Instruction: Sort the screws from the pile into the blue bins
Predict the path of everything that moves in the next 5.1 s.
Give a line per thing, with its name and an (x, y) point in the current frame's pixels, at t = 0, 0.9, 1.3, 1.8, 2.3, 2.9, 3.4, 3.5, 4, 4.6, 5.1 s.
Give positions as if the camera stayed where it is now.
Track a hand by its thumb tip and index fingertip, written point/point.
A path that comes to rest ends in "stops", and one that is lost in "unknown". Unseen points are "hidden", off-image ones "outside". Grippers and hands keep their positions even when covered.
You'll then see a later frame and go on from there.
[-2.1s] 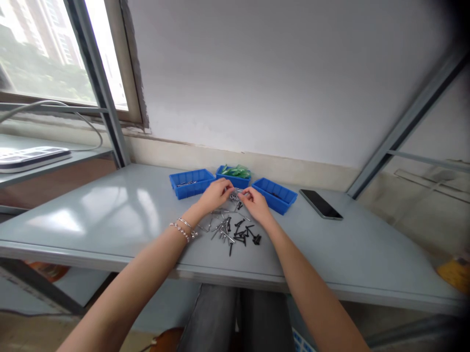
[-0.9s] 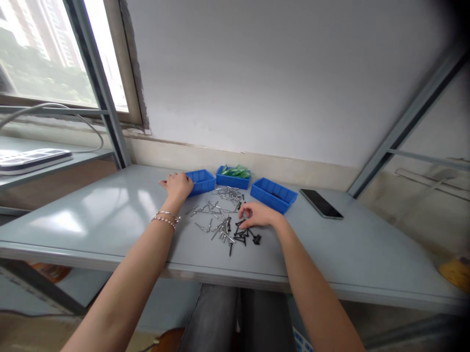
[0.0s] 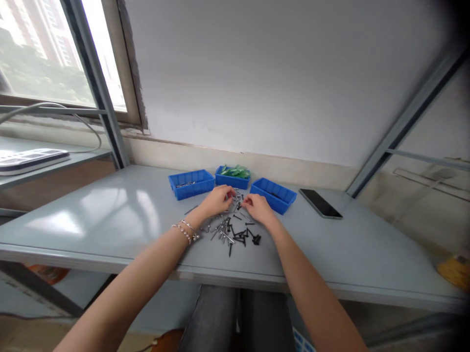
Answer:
black screw: (242, 202) (241, 198) (281, 188) hidden hidden hidden hidden hidden hidden hidden hidden
left hand: (231, 198)/(235, 197) (237, 205)/(237, 205) (240, 222)/(239, 216) (236, 218)/(237, 213) (232, 212)/(236, 213) (237, 200)/(241, 199) (241, 196)/(239, 201) (239, 194)/(235, 204) (233, 188)/(231, 191) (186, 178)/(185, 178) (188, 181)/(188, 183)
right hand: (242, 204)/(242, 206) (243, 198)/(241, 197) (282, 189)/(280, 186) (281, 193)/(279, 192) (251, 194)/(248, 193) (239, 200)/(240, 207) (244, 192)/(242, 201) (245, 192)/(242, 199) (241, 196)/(240, 198) (230, 215)/(233, 209) (246, 235)/(246, 220)

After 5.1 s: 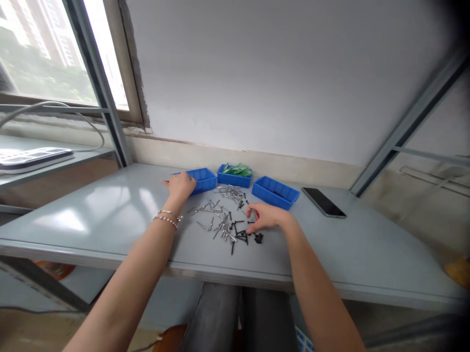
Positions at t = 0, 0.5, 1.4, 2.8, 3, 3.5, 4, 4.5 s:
silver screw: hidden hidden hidden (242, 199) (243, 198) (243, 197) (244, 195) (222, 180)
left hand: (191, 179)/(191, 182) (191, 178)/(191, 179) (236, 206)/(240, 206) (242, 205)/(242, 204) (242, 203)/(241, 204) (242, 203)/(242, 203) (243, 200)/(243, 201) (223, 182)/(221, 181)
right hand: (249, 234)/(248, 219) (248, 226)/(247, 222) (247, 220)/(247, 218) (244, 202)/(243, 204) (243, 201)/(243, 204) (244, 197)/(244, 205) (245, 196)/(245, 201) (240, 207)/(245, 209)

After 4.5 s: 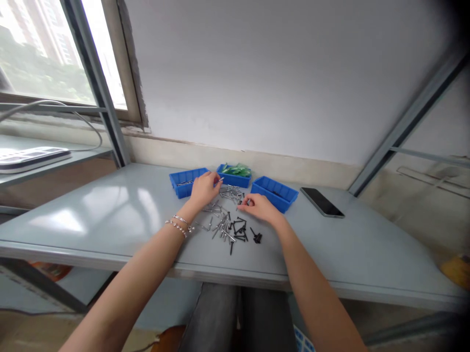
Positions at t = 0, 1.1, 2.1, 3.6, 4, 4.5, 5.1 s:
black screw: (238, 220) (238, 219) (241, 205) (241, 200) stops
left hand: (222, 181)/(220, 181) (196, 178)/(193, 181) (238, 202)/(240, 202) (240, 199)/(240, 202) (240, 197)/(236, 204) (241, 198)/(234, 205) (240, 201)/(238, 203)
right hand: (238, 207)/(244, 209) (240, 222)/(241, 219) (242, 208)/(242, 209) (241, 203)/(240, 204) stops

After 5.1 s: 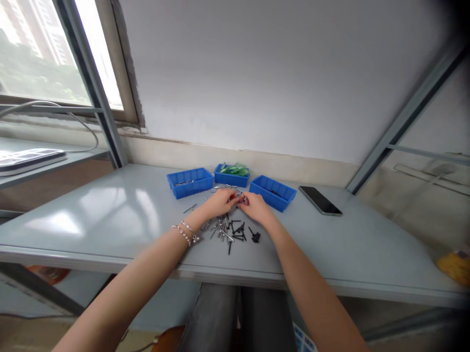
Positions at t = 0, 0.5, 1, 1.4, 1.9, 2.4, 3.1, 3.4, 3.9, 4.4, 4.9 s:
black screw: (239, 198) (239, 197) (239, 199) (239, 199) (240, 198) (253, 192) hidden hidden hidden hidden hidden
left hand: (238, 200)/(236, 203) (239, 199)/(234, 204) (239, 200)/(235, 205) (239, 200)/(237, 204) (240, 201)/(238, 204) (238, 194)/(236, 199) (238, 213)/(236, 210) (235, 210)/(236, 208) (226, 202)/(226, 196) (216, 199)/(217, 196) (225, 206)/(221, 200)
right hand: (239, 204)/(239, 204) (239, 203)/(240, 206) (239, 205)/(240, 206) (239, 205)/(238, 205) (239, 205)/(239, 206) (254, 193)/(254, 195) (277, 193)/(276, 195) (265, 188)/(265, 186) (238, 204)/(238, 202) (239, 205)/(237, 205) (239, 205)/(237, 206)

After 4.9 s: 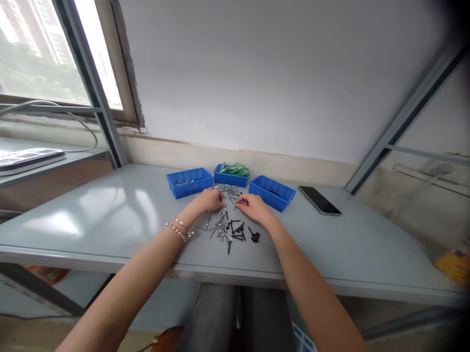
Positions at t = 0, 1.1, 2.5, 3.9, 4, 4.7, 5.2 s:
left hand: (225, 205)/(221, 200) (218, 196)/(215, 192) (222, 206)/(223, 206) (233, 198)/(231, 198) stops

